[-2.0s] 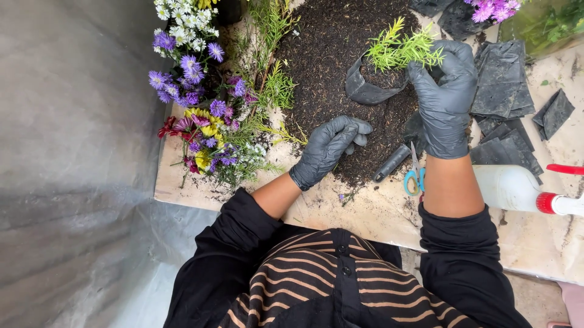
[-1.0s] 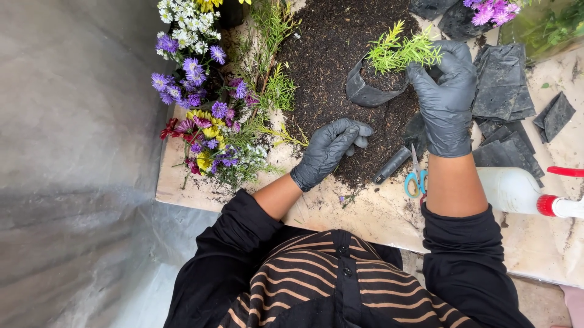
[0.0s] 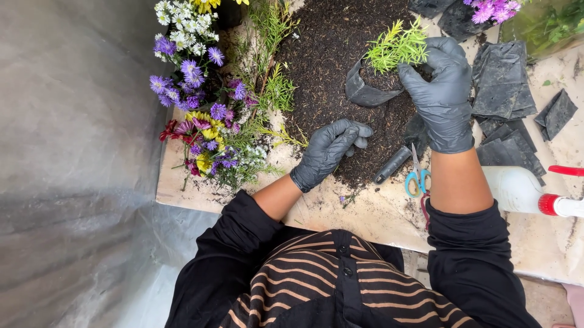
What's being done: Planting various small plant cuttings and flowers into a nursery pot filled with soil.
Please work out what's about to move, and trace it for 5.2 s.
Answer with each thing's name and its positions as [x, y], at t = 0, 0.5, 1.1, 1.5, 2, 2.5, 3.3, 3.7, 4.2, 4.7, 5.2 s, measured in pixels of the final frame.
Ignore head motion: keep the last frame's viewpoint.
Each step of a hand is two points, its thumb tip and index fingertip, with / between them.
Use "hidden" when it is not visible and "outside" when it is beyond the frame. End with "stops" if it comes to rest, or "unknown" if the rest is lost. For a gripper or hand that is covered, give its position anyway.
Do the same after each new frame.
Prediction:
bushy green plant cutting: [410, 46] [411, 47] [411, 44] [410, 47] [409, 44] [410, 42] [415, 48] [424, 53] stops
thin yellow-green sprig: [285, 137] [285, 137] [285, 137] [285, 137] [285, 137] [285, 137] [285, 137] [285, 137] [315, 153] [302, 144] [298, 142]
left hand: [357, 132]/[368, 132] [356, 131]/[368, 132] [356, 131]/[368, 132] [356, 132]/[368, 132] [356, 132]/[368, 132] [357, 131]/[368, 132] [356, 132]/[368, 132] [353, 128]/[364, 132] [292, 134]/[306, 129] [339, 187]/[336, 164] [306, 165]/[302, 148]
right hand: [403, 63]/[428, 79] [400, 63]/[408, 50] [399, 64]/[423, 70] [398, 65]/[407, 53] [394, 67]/[424, 80] [397, 67]/[409, 66] [396, 69]/[424, 84] [422, 137]/[430, 129] [366, 203]/[362, 198] stops

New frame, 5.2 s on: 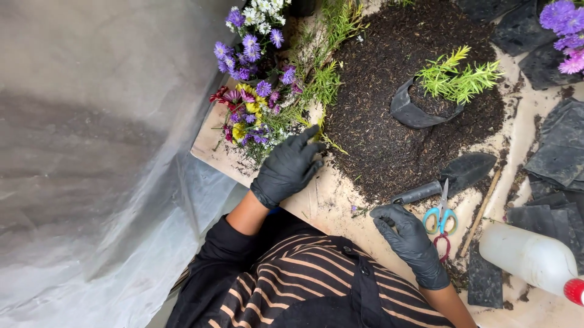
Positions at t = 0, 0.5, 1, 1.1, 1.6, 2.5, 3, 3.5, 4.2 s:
magenta flower with stem: [234, 107] [234, 107] hidden hidden hidden [243, 95] [243, 93] [281, 129] [390, 168]
thin yellow-green sprig: [323, 136] [304, 102] [293, 112] stops
left hand: [323, 161]/[325, 143] [310, 133]/[316, 107] [252, 116]/[256, 94] [251, 115]/[255, 94] [223, 107]/[232, 91] [233, 110]/[233, 98] [233, 109]/[234, 95] [263, 138]/[265, 125] [368, 163]/[374, 155]
right hand: [372, 218]/[371, 208] [369, 216]/[369, 205] [368, 213]/[367, 203] [369, 213]/[367, 204] [370, 215]/[367, 205] [367, 218]/[366, 206] [365, 219]/[366, 207] [369, 218]/[367, 208] [388, 191]/[402, 178]

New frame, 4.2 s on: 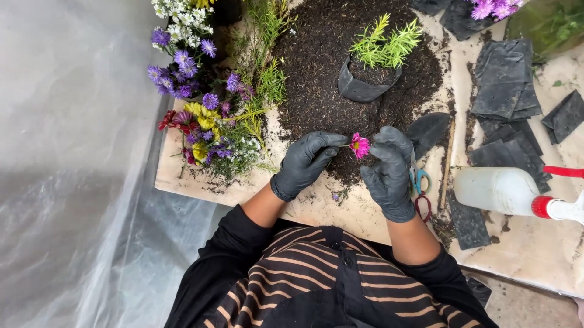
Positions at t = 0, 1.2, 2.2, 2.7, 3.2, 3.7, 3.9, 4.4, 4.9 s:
magenta flower with stem: [359, 146] [362, 157] [360, 157] [359, 160] [361, 158] [360, 157] stops
left hand: [336, 146]/[339, 136] [340, 150]/[348, 142] [341, 150]/[345, 141] [342, 159]/[346, 148] [339, 156]/[343, 148] [338, 152]/[344, 144] stops
right hand: [362, 166]/[371, 150] [369, 152]/[371, 150] [369, 155]/[367, 154] [367, 156]/[366, 156] [369, 155]/[370, 146] [367, 154]/[373, 143] [367, 156]/[374, 145] stops

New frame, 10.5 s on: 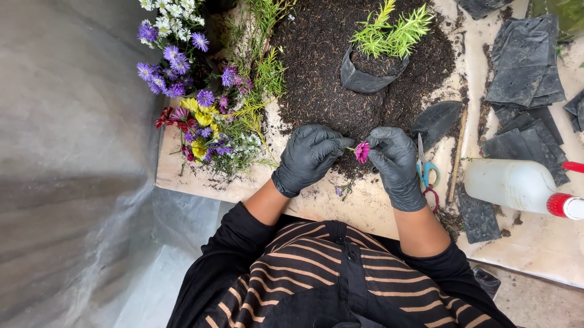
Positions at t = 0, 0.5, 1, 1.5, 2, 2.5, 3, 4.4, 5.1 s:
left hand: [344, 143]/[343, 138] [341, 145]/[343, 140] [342, 150]/[348, 143] [341, 148]/[349, 142] [342, 149]/[350, 142] [344, 149]/[350, 141] [345, 148]/[349, 139] [345, 142]/[345, 139] [343, 151]/[343, 152]
right hand: [370, 146]/[376, 130] [369, 146]/[376, 131] [367, 152]/[375, 131] [367, 148]/[375, 132] [370, 147]/[378, 131] [371, 146]/[378, 131] [369, 156]/[372, 129] [361, 157]/[366, 144] [363, 157]/[372, 141]

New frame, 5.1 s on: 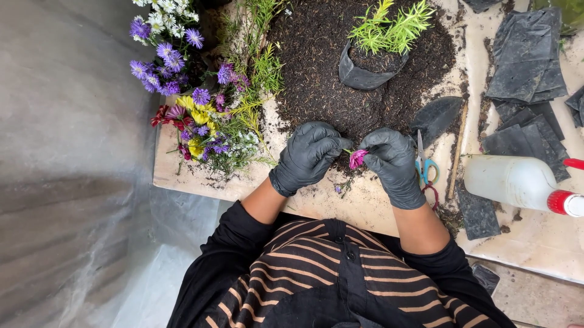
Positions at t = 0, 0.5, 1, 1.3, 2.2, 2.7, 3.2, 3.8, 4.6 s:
magenta flower with stem: [357, 159] [357, 157] [357, 157] [355, 159] [358, 161] [357, 154] [364, 158] [361, 149] [378, 149]
right hand: [364, 154]/[372, 139] [365, 151]/[371, 135] [366, 147]/[373, 135] [362, 152]/[370, 138] [364, 150]/[371, 134] [353, 155]/[355, 136] [353, 157]/[361, 143] [362, 161]/[376, 145] [368, 153]/[382, 149]

